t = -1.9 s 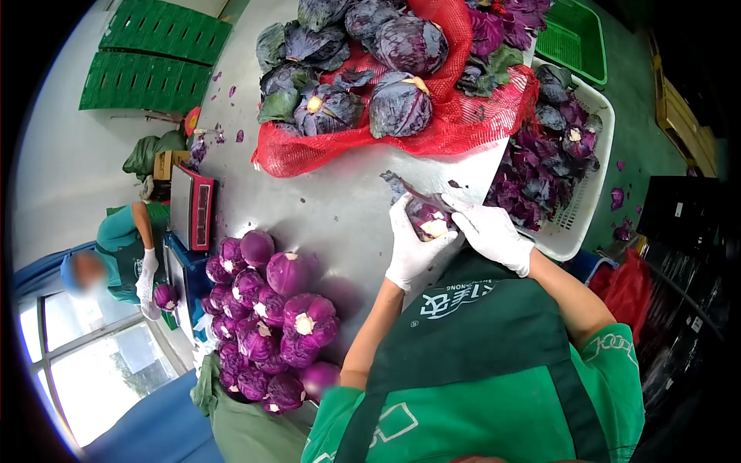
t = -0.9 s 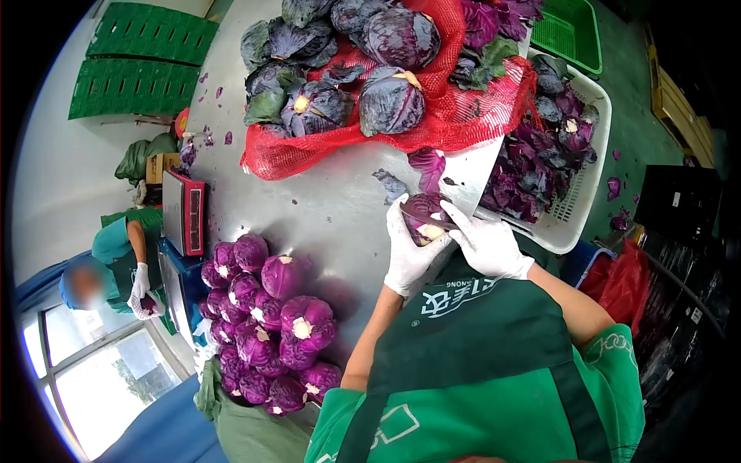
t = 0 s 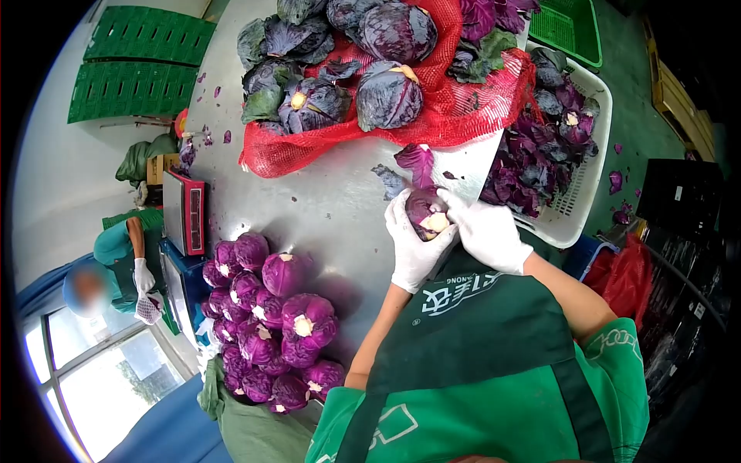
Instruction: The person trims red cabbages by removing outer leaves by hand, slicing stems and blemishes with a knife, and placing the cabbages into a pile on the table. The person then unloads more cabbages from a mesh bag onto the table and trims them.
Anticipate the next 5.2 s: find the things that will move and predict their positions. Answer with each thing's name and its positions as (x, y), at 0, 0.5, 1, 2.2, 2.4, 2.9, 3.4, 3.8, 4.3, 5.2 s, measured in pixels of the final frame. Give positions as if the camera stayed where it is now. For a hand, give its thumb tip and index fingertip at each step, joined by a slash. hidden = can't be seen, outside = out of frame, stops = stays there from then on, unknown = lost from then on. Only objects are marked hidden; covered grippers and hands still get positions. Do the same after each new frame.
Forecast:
small red cabbage: (428, 214) (428, 214) (420, 222) (418, 229) (411, 232) (409, 233) (408, 236) (415, 234) (429, 222) (419, 232)
knife with wooden handle: (444, 182) (422, 205) (475, 130) (444, 196) (445, 192) (447, 180) (449, 170) (420, 201) (422, 216) (415, 212)
left hand: (452, 230)/(403, 192) (454, 227)/(403, 196) (441, 236)/(393, 207) (441, 241)/(387, 215) (436, 237)/(382, 222) (437, 244)/(381, 221) (433, 250)/(381, 227) (432, 258)/(382, 219) (451, 237)/(398, 202) (449, 242)/(394, 216)
right hand: (454, 216)/(446, 188) (450, 224)/(443, 192) (480, 155)/(483, 143) (457, 181)/(450, 175) (441, 190)/(445, 171) (429, 219)/(431, 201) (458, 188)/(462, 190) (424, 210)/(422, 197) (448, 232)/(439, 199) (431, 228)/(437, 204)

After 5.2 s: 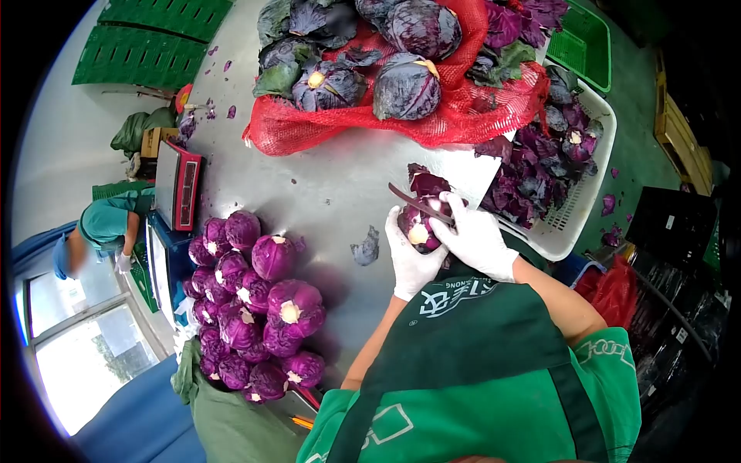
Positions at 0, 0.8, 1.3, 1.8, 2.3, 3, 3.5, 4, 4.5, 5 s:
small red cabbage: (423, 226) (426, 222) (424, 217) (422, 215) (421, 212) (432, 209) (434, 209) (434, 221) (446, 218) (445, 217)
knife with wooden handle: (421, 205) (425, 202) (427, 199) (442, 198) (456, 196) (468, 149) (424, 200) (470, 141) (432, 191) (459, 191)
left hand: (451, 239)/(398, 207) (440, 249)/(398, 201) (446, 232)/(399, 192) (441, 239)/(404, 189) (444, 229)/(393, 188) (449, 226)/(406, 187) (450, 227)/(418, 184) (443, 247)/(416, 195) (439, 241)/(437, 187) (436, 241)/(434, 185)
right hand: (436, 222)/(443, 199) (462, 200)/(457, 173) (441, 217)/(437, 197) (478, 158)/(480, 161) (444, 215)/(448, 201) (473, 171)/(483, 164) (452, 218)/(442, 183) (471, 169)/(473, 144) (455, 221)/(462, 202) (465, 209)/(466, 196)

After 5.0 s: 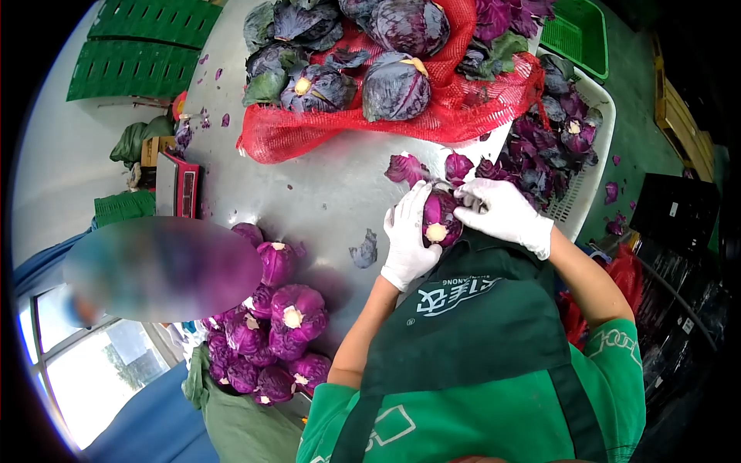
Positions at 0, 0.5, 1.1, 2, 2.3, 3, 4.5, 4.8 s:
small red cabbage: (440, 219) (442, 218) (445, 217) (420, 237) (418, 235) (404, 240) (389, 220) (390, 216)
knife with wooden handle: (453, 192) (440, 190) (438, 190) (462, 156) (429, 212) (420, 212) (404, 189) (411, 180)
left hand: (432, 243)/(427, 187) (445, 234)/(435, 192) (444, 236)/(435, 191) (438, 249)/(408, 213) (431, 249)/(410, 209) (422, 255)/(385, 218) (345, 227)/(385, 200) (359, 216)/(385, 195)
right hand: (459, 210)/(460, 197) (452, 224)/(461, 197) (452, 226)/(459, 198) (468, 175)/(472, 173) (432, 239)/(430, 210) (427, 234)/(432, 213) (417, 230)/(420, 193) (425, 215)/(425, 199)

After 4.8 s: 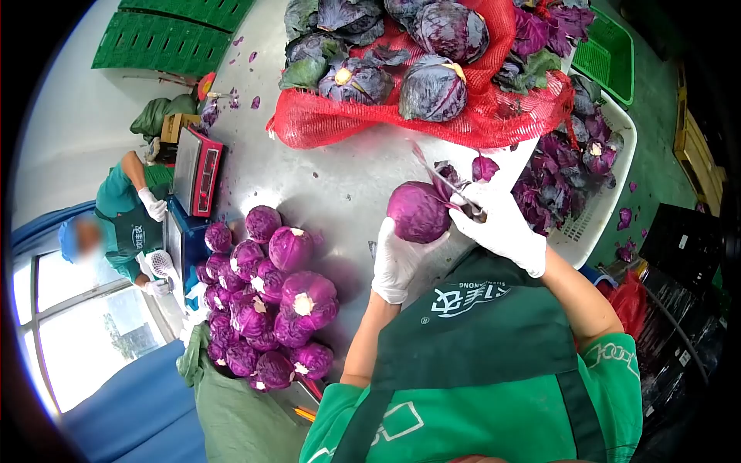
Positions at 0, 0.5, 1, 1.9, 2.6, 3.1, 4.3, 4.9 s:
small red cabbage: (418, 212) (414, 214) (412, 223) (408, 220) (414, 220) (364, 223) hidden hidden
large red cabbage: (433, 89) (433, 89) (433, 89) (433, 89) (433, 89) (433, 89) (433, 89) (465, 189)
knife with wooden handle: (443, 179) (454, 187) (464, 195) (461, 127) (427, 146) (436, 142) (498, 183) (506, 153)
left hand: (389, 208)/(414, 192) (379, 210)/(418, 196) (382, 220)/(415, 202) (423, 231)/(431, 206) (392, 216)/(398, 189) (324, 230)/(370, 197) (322, 122)/(311, 98) (457, 179)/(443, 151)
right hand: (453, 215)/(455, 199) (487, 181)/(493, 148) (460, 201)/(464, 194) (452, 188)/(450, 185) (417, 202)/(423, 194) (441, 175)/(441, 149) (527, 180)/(521, 164) (492, 173)/(495, 157)

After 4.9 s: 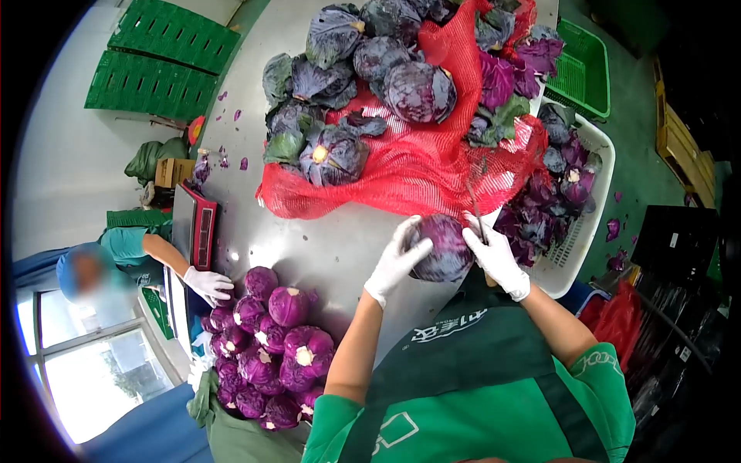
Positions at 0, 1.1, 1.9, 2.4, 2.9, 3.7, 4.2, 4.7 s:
large red cabbage: (440, 248) (417, 267) (408, 271) (410, 280) (407, 280) (405, 291) (412, 287) (411, 288)
knife with wooden handle: (476, 211) (437, 258) (441, 259) (522, 224) (419, 277) (438, 233) (404, 283) hidden
cabbage stem end with leaves: hidden hidden hidden (506, 162) (489, 187) stops
cupped dark purple cabbage leaf: hidden hidden hidden (434, 280) (434, 280) (434, 260) (420, 247) (420, 247)
left hand: (429, 244)/(417, 216) (429, 279)/(397, 243) (414, 284)/(388, 252) (419, 297)/(384, 258) (408, 284)/(380, 277) (406, 301)/(377, 277) (416, 298)/(394, 268) (410, 296)/(386, 282)
right hand: (462, 233)/(467, 214) (455, 284)/(458, 273) (446, 269)/(434, 234) (521, 185)/(521, 173) (432, 290)/(428, 262) (445, 245)/(444, 225) (427, 290)/(416, 266) (439, 280)/(437, 248)

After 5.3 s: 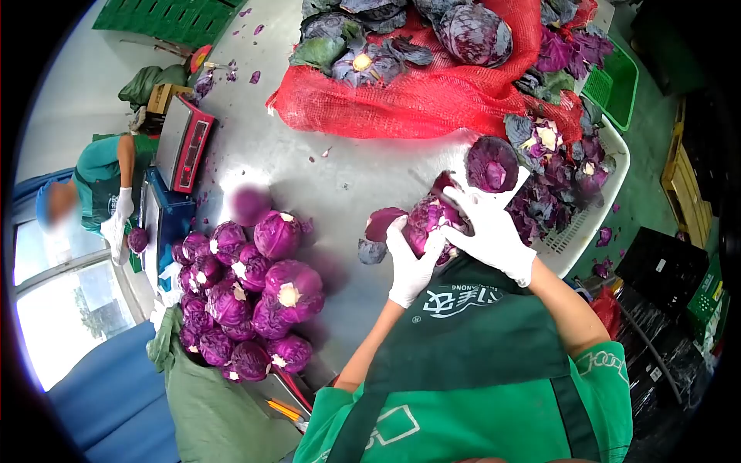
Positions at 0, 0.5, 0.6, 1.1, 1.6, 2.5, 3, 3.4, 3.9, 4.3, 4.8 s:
knife with wooden handle: hidden (481, 172) (478, 163) (463, 180) (446, 199) (452, 181) (457, 197) (459, 206) (461, 217) (429, 184) (487, 171)
left hand: (436, 238)/(405, 218) (440, 239)/(428, 204) (433, 241)/(412, 203) (433, 231)/(399, 212) (440, 240)/(419, 199) (446, 236)/(432, 192) (421, 237)/(398, 206) (453, 258)/(421, 203) (438, 251)/(403, 204) (440, 233)/(407, 190) (451, 249)/(431, 198)
right hand: (445, 229)/(451, 189) (489, 199)/(487, 188) (479, 200)/(482, 184) (464, 224)/(457, 202) (449, 232)/(444, 201) (464, 191)/(464, 179) (445, 211)/(449, 196) (457, 229)/(452, 206) (454, 242)/(454, 207) (439, 216)/(439, 179) (483, 172)/(485, 170)

